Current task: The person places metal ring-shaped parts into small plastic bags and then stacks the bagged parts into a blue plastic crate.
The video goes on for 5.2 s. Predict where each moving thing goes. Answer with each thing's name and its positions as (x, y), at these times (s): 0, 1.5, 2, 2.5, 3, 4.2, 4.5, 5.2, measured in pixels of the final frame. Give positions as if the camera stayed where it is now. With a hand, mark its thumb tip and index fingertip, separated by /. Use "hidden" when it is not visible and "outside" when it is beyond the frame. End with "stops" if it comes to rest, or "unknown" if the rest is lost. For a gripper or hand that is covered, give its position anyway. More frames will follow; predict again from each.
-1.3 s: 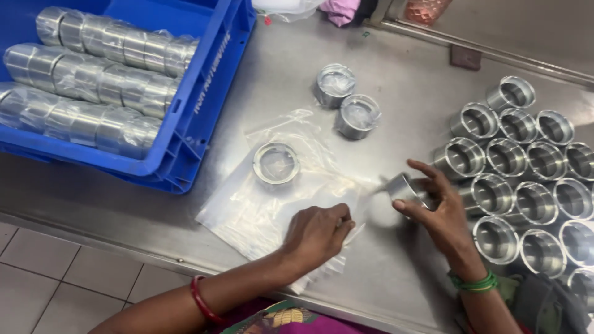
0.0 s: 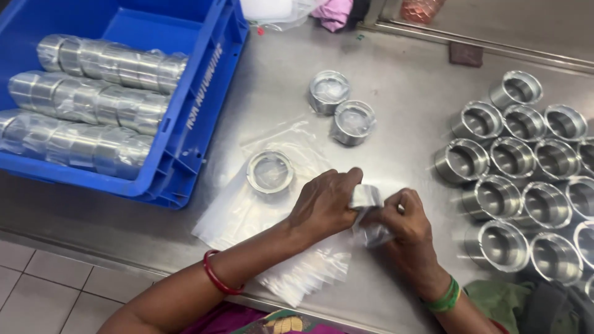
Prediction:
metal ring part: (367, 199) (372, 106) stops
metal ring part: (462, 161) (417, 181) (339, 217) (376, 212) (379, 193) (371, 147) stops
metal ring part: (479, 122) (479, 122) (479, 122) (479, 122) (479, 122) (455, 139) (391, 195) (356, 224)
small clear plastic bag: (371, 221) (372, 104) stops
small clear plastic bag: hidden (310, 218) (313, 228) (375, 213) (383, 206) (372, 145) stops
small clear plastic bag: hidden hidden hidden hidden hidden (314, 217) (320, 216) (355, 224)
left hand: (355, 207)/(350, 188) (337, 228)/(327, 230) (322, 208)/(316, 215) (371, 205)/(364, 197) (370, 208)/(357, 184) (330, 241)/(327, 223) (333, 227)/(328, 225) (344, 205)/(335, 215)
right hand: (371, 231)/(367, 221) (385, 193)/(410, 156) (344, 209)/(350, 196) (357, 225)/(364, 194) (392, 220)/(382, 198) (418, 148)/(453, 117) (372, 212)/(393, 167) (327, 238)/(344, 197)

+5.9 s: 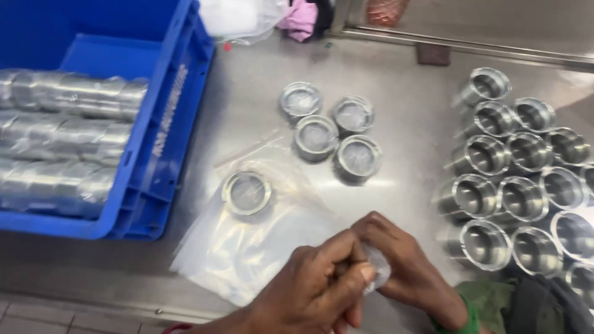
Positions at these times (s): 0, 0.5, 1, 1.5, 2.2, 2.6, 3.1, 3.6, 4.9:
metal ring part: (373, 266) (350, 209) (354, 208) (416, 159) (388, 134) stops
metal ring part: (471, 197) (471, 197) (471, 197) (471, 197) (469, 182) (408, 215) (309, 248) (333, 261) (427, 107)
metal ring part: (484, 156) (484, 156) (484, 156) (484, 156) (484, 156) (416, 174) (425, 178) stops
small clear plastic bag: (373, 269) (357, 222) (356, 207) (416, 159) (389, 132) stops
small clear plastic bag: hidden hidden hidden hidden (296, 230) (298, 232) (298, 253) (337, 262) (429, 108)
left hand: (363, 263)/(357, 268) (339, 230)/(330, 203) (350, 250)/(344, 220) (324, 277)/(323, 255) (300, 253)/(294, 251) (311, 244)/(303, 244) (303, 230)/(291, 235) (324, 237)/(323, 253) (329, 275)/(329, 256)
right hand: (352, 273)/(349, 231) (361, 229)/(352, 223) (348, 223)/(370, 189) (411, 134)/(420, 134) (426, 182)/(476, 154) (382, 223)/(418, 178) (315, 221)/(322, 218) (324, 268)/(324, 224) (438, 87)/(444, 94)

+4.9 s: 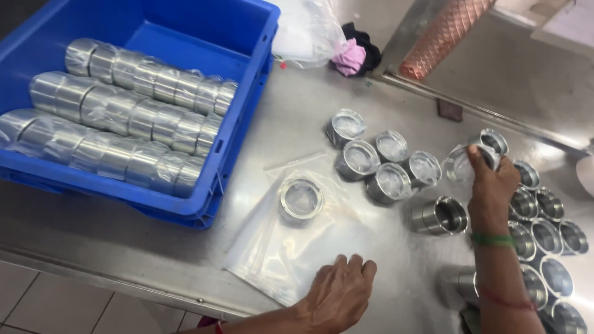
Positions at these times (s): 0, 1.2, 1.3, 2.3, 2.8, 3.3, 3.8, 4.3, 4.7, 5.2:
metal ring part: (467, 163) (416, 149) stops
metal ring part: (442, 215) (378, 262) (369, 268) (373, 256) (420, 255) (465, 202) (444, 173) stops
metal ring part: (461, 286) (461, 286) (461, 286) (461, 286) (461, 286) (467, 290) (473, 294) (386, 281) (354, 253) (364, 263)
small clear plastic bag: (464, 164) (417, 147) stops
small clear plastic bag: hidden (354, 267) (357, 270) (401, 262) (424, 256) (465, 202) (445, 171) stops
small clear plastic bag: hidden hidden hidden hidden hidden hidden hidden (337, 273) (349, 260) (383, 261)
left hand: (355, 297)/(356, 279) (347, 252)/(339, 260) (344, 250)/(335, 257) (351, 270)/(352, 235) (399, 284)/(380, 248) (342, 279)/(341, 277) (344, 280)/(336, 264) (346, 265)/(339, 270) (347, 249)/(335, 249) (364, 276)/(366, 239)
right hand: (470, 149)/(471, 155) (384, 274)/(372, 231) (368, 274)/(368, 236) (375, 271)/(373, 260) (385, 269)/(406, 239) (477, 189)/(463, 194) (428, 263)/(452, 234) (374, 292)/(390, 246) (362, 248)/(365, 235) (373, 275)/(370, 257)

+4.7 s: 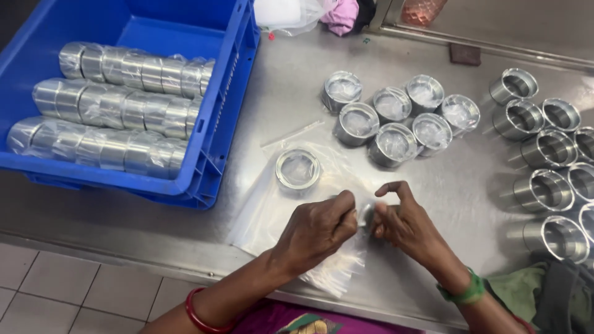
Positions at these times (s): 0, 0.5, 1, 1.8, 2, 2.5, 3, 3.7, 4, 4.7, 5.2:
metal ring part: (342, 91) (342, 91) (342, 91) (342, 91) (342, 91) (342, 91) (342, 91) (344, 143) (427, 212) (397, 241) (170, 23)
metal ring part: (356, 123) (356, 123) (356, 123) (356, 123) (356, 123) (351, 126) (362, 140) (352, 126) (442, 206) (411, 245) (202, 30)
metal ring part: (394, 145) (394, 145) (394, 145) (394, 145) (377, 153) (450, 218) (421, 211) (424, 205) (473, 218) (423, 252) (210, 31)
metal ring part: (368, 216) (376, 223) (397, 216) (418, 144) (391, 138) (466, 212) (440, 209) (447, 201) (499, 224) (436, 260) (194, 24)
small clear plastic bag: (395, 143) (395, 143) (395, 143) (395, 143) (377, 153) (450, 218) (421, 211) (424, 205) (473, 218) (423, 252) (210, 31)
small clear plastic bag: (357, 223) (397, 220) (393, 217) (424, 145) (397, 138) (466, 211) (430, 206) (437, 199) (495, 223) (438, 256) (247, 36)
left hand: (354, 212)/(342, 213) (372, 236)/(370, 199) (404, 238)/(380, 209) (329, 180)/(325, 160) (342, 169)/(337, 147) (359, 157)/(377, 116) (371, 163)/(364, 112) (363, 148)/(364, 115) (444, 222)/(441, 185) (390, 256)/(407, 213) (194, 59)/outside
right hand: (376, 211)/(381, 198) (392, 237)/(388, 220) (393, 244)/(402, 206) (406, 149)/(423, 131) (377, 164)/(396, 126) (449, 236)/(448, 200) (410, 228)/(411, 189) (414, 219)/(417, 187) (467, 235)/(476, 193) (417, 274)/(431, 214) (237, 74)/outside

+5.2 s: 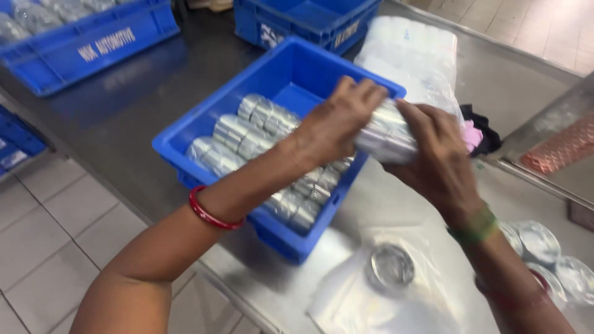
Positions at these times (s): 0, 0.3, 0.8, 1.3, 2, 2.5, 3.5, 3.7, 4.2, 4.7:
metal ring part: (364, 122) (326, 99) (325, 122) (324, 127) (334, 126) (342, 125) stops
metal ring part: (378, 130) (339, 99) (339, 126) (337, 130) (340, 130) (355, 132) stops
metal ring part: (507, 241) (507, 241) (507, 241) (507, 241) (507, 241) (507, 241) (490, 250) (526, 215) (551, 246) (532, 263)
metal ring part: (392, 136) (354, 103) (351, 134) stops
metal ring part: (546, 283) (546, 283) (546, 283) (546, 283) (546, 283) (546, 283) (546, 283) (546, 283) (530, 289) (554, 322)
metal ring part: (536, 243) (536, 243) (536, 243) (536, 243) (536, 243) (536, 243) (536, 243) (536, 243) (528, 252) (516, 268)
metal ring part: (574, 276) (574, 276) (574, 276) (574, 276) (574, 276) (574, 276) (553, 296) (563, 289) (548, 293) (584, 333)
metal ring part: (407, 142) (366, 107) (361, 143) (361, 146) (366, 147) hidden hidden hidden hidden hidden
small clear plastic bag: (508, 243) (508, 243) (508, 243) (508, 243) (508, 243) (508, 243) (493, 250) (530, 215) (554, 246) (535, 265)
small clear plastic bag: (392, 136) (354, 102) (351, 132) (348, 137) (352, 135) (367, 139) stops
small clear plastic bag: (550, 292) (550, 292) (550, 292) (550, 292) (550, 292) (550, 292) (550, 292) (550, 292) (528, 289) (553, 322)
small clear plastic bag: (537, 241) (537, 241) (537, 241) (537, 241) (537, 241) (537, 241) (537, 241) (537, 241) (528, 252) (516, 268)
small clear plastic bag: (575, 275) (575, 275) (575, 275) (575, 275) (575, 275) (575, 275) (560, 297) (572, 290) (556, 294) outside
small clear plastic bag: (407, 142) (366, 104) (360, 140) (360, 143) (365, 144) hidden hidden hidden hidden hidden
left hand: (347, 140)/(383, 94) (324, 128)/(344, 83) (341, 133)/(343, 113) (349, 141)/(351, 121) (355, 130)/(352, 114) (353, 106)/(354, 98) (488, 271)/(499, 226) (523, 247)/(533, 198) (542, 272)/(567, 241) (516, 286)/(528, 254)
right hand: (382, 165)/(402, 106) (351, 123)/(358, 74) (349, 135)/(357, 125) (355, 120)/(354, 116) (354, 111)/(356, 112) (552, 220)/(548, 199) (520, 311)/(534, 271) (534, 301)/(544, 265) (509, 303)/(518, 262) outside/(546, 306)

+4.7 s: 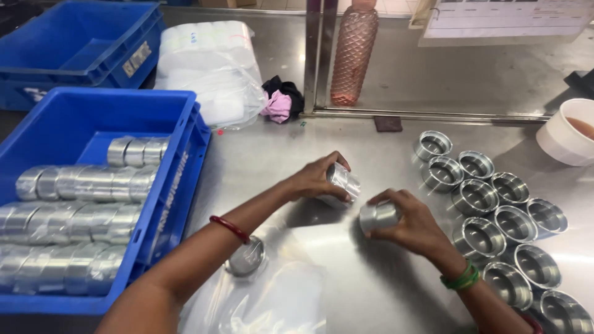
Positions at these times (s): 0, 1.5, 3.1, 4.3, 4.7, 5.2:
metal ring part: (345, 181) (57, 124) hidden (53, 153) stops
metal ring part: (370, 219) (69, 124) hidden (71, 153) stops
metal ring part: (334, 192) (35, 124) hidden (36, 153) stops
metal ring part: (387, 215) (87, 126) hidden (89, 153) stops
metal ring part: (432, 146) (432, 146) (432, 146) (432, 146) (402, 123) (393, 118)
metal ring part: (443, 173) (443, 173) (443, 173) (443, 173) (393, 148) (366, 136)
metal ring part: (474, 165) (474, 165) (474, 165) (474, 165) (433, 129) (422, 122)
metal ring part: (476, 197) (476, 197) (476, 197) (476, 197) (416, 173) (341, 154)
metal ring part: (509, 188) (509, 188) (509, 188) (509, 188) (443, 153) (411, 145)
metal ring part: (480, 238) (480, 238) (480, 238) (480, 238) (429, 232) (323, 217)
metal ring part: (513, 225) (513, 225) (513, 225) (513, 225) (439, 200) (341, 185)
metal ring part: (546, 216) (546, 216) (546, 216) (546, 216) (455, 177) (367, 162)
metal ring part: (506, 284) (506, 284) (506, 284) (506, 284) (472, 298) (393, 255)
metal ring part: (537, 265) (537, 265) (537, 265) (537, 265) (477, 252) (364, 217)
metal ring part: (562, 312) (562, 312) (562, 312) hidden hidden (379, 192)
green and grey cloth: hidden hidden outside hidden (497, 193) (407, 179)
small clear plastic bag: (345, 181) (65, 124) hidden hidden hidden hidden
small clear plastic bag: (370, 219) (70, 124) hidden hidden hidden hidden
small clear plastic bag: (334, 192) (34, 124) hidden hidden hidden hidden
small clear plastic bag: (387, 215) (91, 126) hidden hidden hidden hidden
left hand: (345, 205)/(347, 173) (52, 128)/(67, 97) (248, 305)/(257, 296) unknown
right hand: (366, 239)/(370, 207) (70, 156)/(86, 105) (564, 305)/outside unknown

